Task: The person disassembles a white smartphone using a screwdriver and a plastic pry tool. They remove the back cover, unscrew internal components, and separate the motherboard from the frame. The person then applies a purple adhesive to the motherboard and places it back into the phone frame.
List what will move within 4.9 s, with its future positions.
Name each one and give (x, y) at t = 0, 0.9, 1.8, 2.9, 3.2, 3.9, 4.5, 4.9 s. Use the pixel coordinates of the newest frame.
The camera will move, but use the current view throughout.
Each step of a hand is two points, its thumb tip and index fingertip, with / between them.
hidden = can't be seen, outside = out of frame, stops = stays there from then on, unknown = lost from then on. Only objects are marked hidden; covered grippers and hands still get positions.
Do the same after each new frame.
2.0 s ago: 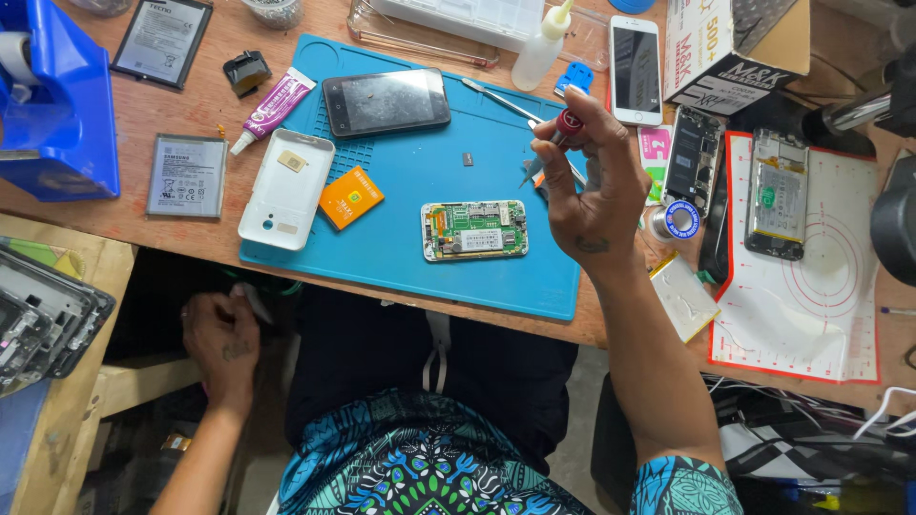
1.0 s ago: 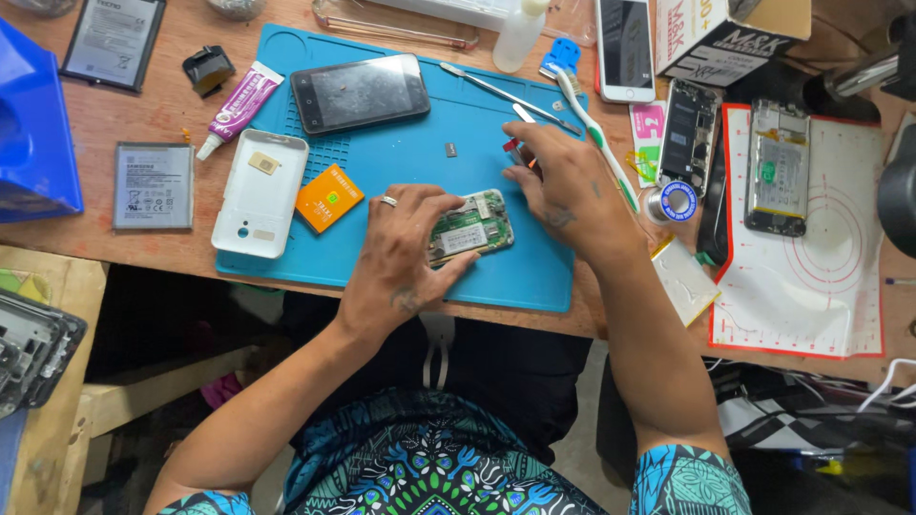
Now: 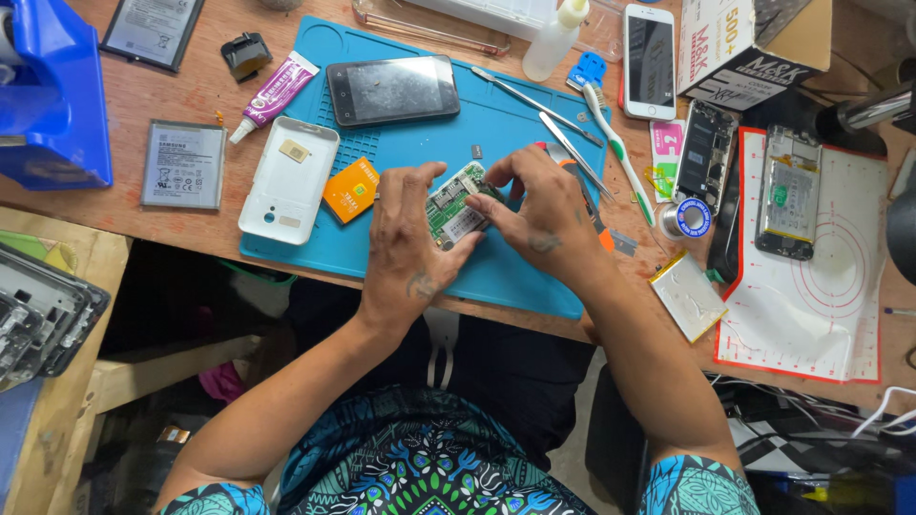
white phone front frame: (455, 209) (463, 220) (477, 228) (436, 197) stops
green motherboard with attached LCD: (458, 209) (466, 219) (481, 222) (492, 222) (487, 214) (555, 149) (539, 163) (520, 185)
left hand: (478, 240)/(441, 167) (437, 188)/(475, 196) (472, 193)/(517, 189) (400, 156)/(467, 185) (400, 156)/(465, 188) (410, 161)/(463, 170) (467, 202)/(458, 126) (484, 237)/(489, 202)
right hand: (467, 204)/(492, 183) (491, 199)/(513, 180) (488, 232)/(519, 187) (517, 222)/(533, 194) (511, 201)/(530, 177) (588, 129)/(614, 112) (578, 134)/(584, 92) (559, 147)/(547, 122)

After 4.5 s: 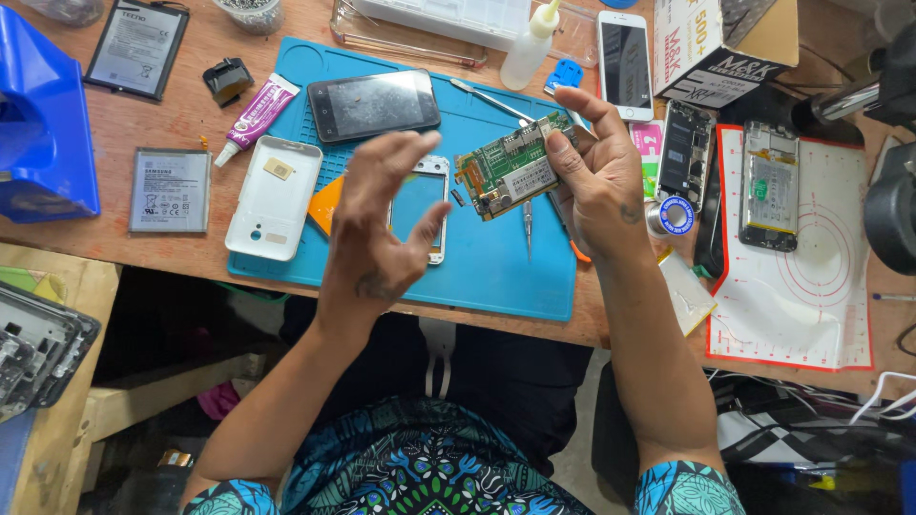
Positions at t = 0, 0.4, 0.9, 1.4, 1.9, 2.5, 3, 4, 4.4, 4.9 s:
white phone front frame: (419, 209) (419, 209) (419, 209) (419, 209) (433, 170) (448, 138) stops
green motherboard with attached LCD: (518, 167) (499, 189) (491, 179) (493, 190) (515, 204) (497, 187) (484, 195) (469, 188) stops
left hand: (448, 209)/(433, 136) (467, 242)/(469, 208) (478, 216)/(460, 177) (455, 230)/(429, 180) (430, 239)/(434, 220) (449, 237)/(446, 192) (458, 251)/(446, 211) (427, 227)/(415, 220) stops
right hand: (554, 137)/(559, 96) (537, 151)/(524, 126) (527, 167)/(536, 131) (517, 161)/(516, 135) (529, 170)/(519, 147) (524, 159)/(522, 136) (514, 162)/(507, 136) (474, 183)/(471, 180) (469, 180)/(464, 178) (475, 173)/(467, 173)

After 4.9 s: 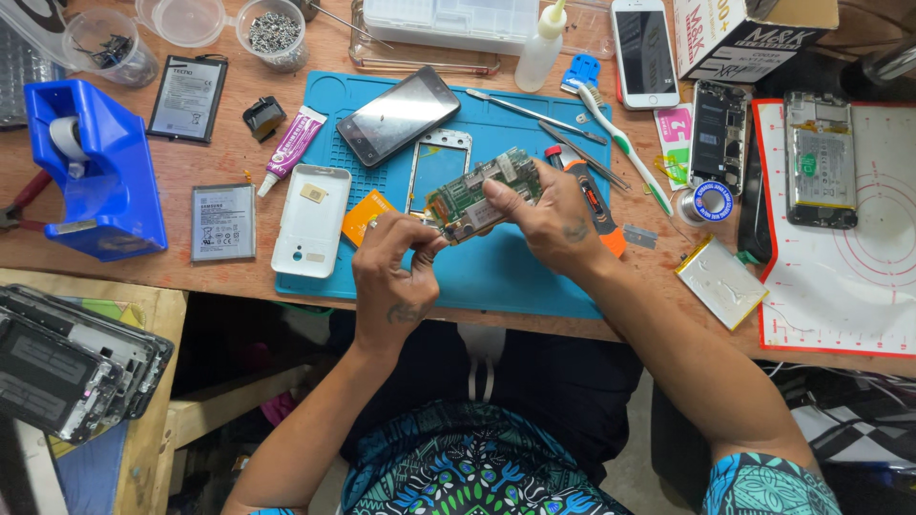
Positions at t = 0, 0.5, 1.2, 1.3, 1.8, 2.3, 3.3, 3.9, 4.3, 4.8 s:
green motherboard with attached LCD: (482, 197) (475, 192) (445, 196) (449, 197) (448, 198) (453, 185) (460, 193) (474, 195) (453, 207) (465, 223)
left hand: (445, 237)/(434, 237) (450, 225)/(416, 214) (433, 208)/(444, 207) (447, 215)/(451, 210) (425, 207)/(438, 195) (443, 244)/(439, 175) (468, 252)/(457, 180) (493, 253)/(467, 178) (468, 264)/(442, 170) (450, 257)/(462, 196)
right hand: (489, 186)/(484, 186) (493, 211)/(485, 181) (504, 198)/(483, 151) (485, 212)/(479, 156) (485, 229)/(464, 176) (484, 222)/(473, 156) (480, 240)/(470, 185) (486, 245)/(477, 152) (504, 249)/(473, 153) (534, 172)/(533, 154)

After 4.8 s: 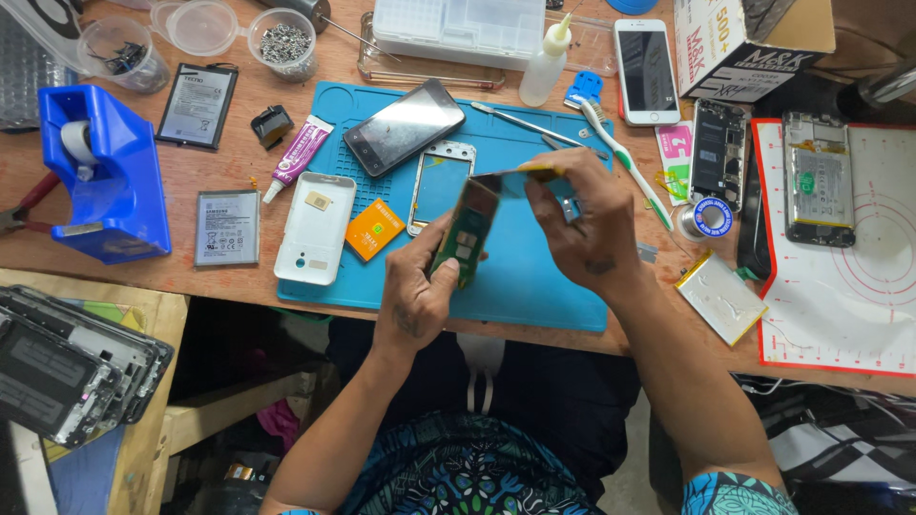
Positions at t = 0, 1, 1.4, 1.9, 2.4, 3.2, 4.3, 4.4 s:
green motherboard with attached LCD: (467, 233) (511, 265) (483, 225) (504, 243) (489, 243) (484, 242) (495, 246) (498, 248)
left hand: (451, 266)/(464, 206) (500, 242)/(494, 242) (443, 236)/(436, 213) (426, 263)/(399, 207) (427, 261)/(407, 226) (441, 261)/(414, 235) (489, 312)/(464, 255) (489, 308)/(467, 253)
right hand: (535, 184)/(534, 167) (542, 189)/(558, 109) (486, 256)/(474, 186) (524, 208)/(516, 201) (518, 245)/(511, 226) (518, 262)/(519, 247) (750, 176)/(761, 162) (753, 179)/(761, 168)

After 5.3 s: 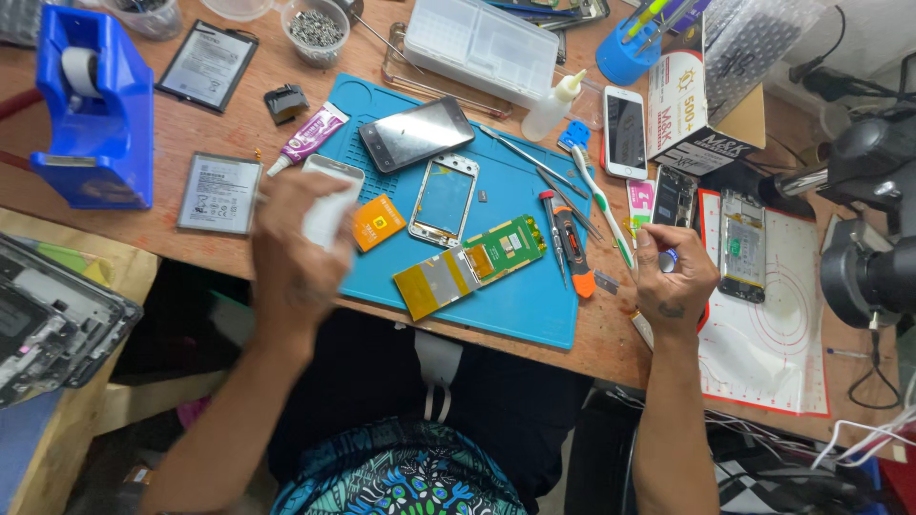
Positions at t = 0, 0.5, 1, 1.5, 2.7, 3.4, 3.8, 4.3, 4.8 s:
purple adhesive tube: (312, 134) (318, 131) (314, 130) (431, 177) (528, 241) stops
small white tube cap: (276, 167) (271, 159) (266, 150) hidden (479, 244) (447, 243) stops
left hand: (349, 213)/(345, 189) (309, 178)/(299, 167) (290, 155)/(273, 138) (366, 203)/(382, 184) (470, 239)/(467, 239) (445, 242)/(434, 251) stops
right hand: (642, 233)/(648, 227) (643, 233)/(648, 227) (643, 232)/(648, 226) (599, 236)/(594, 222) (512, 252)/(508, 238) (517, 250)/(517, 236) stops

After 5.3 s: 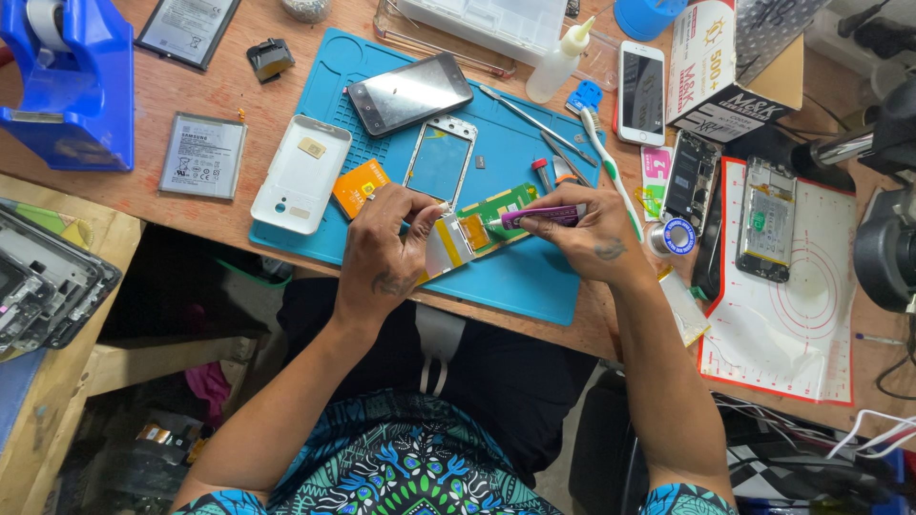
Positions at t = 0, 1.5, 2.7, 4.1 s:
right hand: (521, 227)/(525, 212) (536, 213)/(534, 199) (516, 226)/(517, 211) (519, 226)/(519, 211)

